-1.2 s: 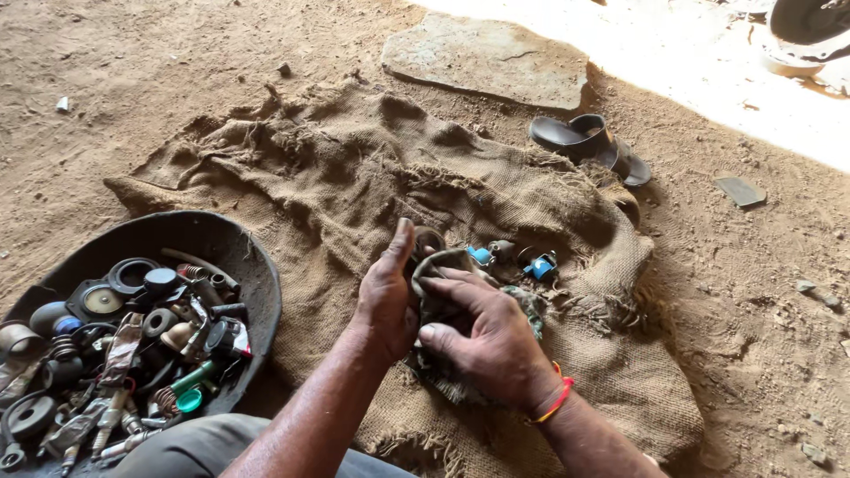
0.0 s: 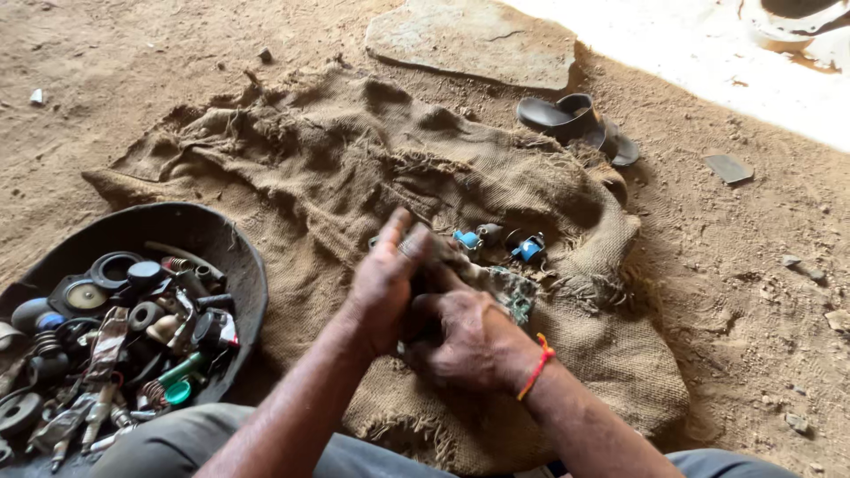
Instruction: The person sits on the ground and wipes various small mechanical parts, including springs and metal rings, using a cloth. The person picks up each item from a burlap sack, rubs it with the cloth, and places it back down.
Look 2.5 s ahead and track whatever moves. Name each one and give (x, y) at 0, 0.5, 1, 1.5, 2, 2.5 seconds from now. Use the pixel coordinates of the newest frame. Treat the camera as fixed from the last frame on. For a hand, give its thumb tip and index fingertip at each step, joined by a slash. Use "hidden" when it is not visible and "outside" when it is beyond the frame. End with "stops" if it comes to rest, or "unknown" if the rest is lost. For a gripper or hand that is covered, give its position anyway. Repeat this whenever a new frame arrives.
dirty green-grey cloth rag: (481, 292) (480, 293) (474, 291) (439, 309) (464, 282) (413, 271)
round metal ring part: (422, 279) (424, 287) (409, 280) (386, 243) (399, 259) (408, 282)
left hand: (417, 226)/(400, 214) (432, 239)/(398, 224) (413, 224)/(393, 230) (355, 212)/(390, 228) (382, 229)/(421, 229) (399, 255)/(420, 255)
right hand: (409, 353)/(409, 331) (420, 355)/(422, 338) (420, 349)/(414, 340) (456, 297)/(449, 281) (487, 245)/(472, 233) (417, 265)/(415, 246)

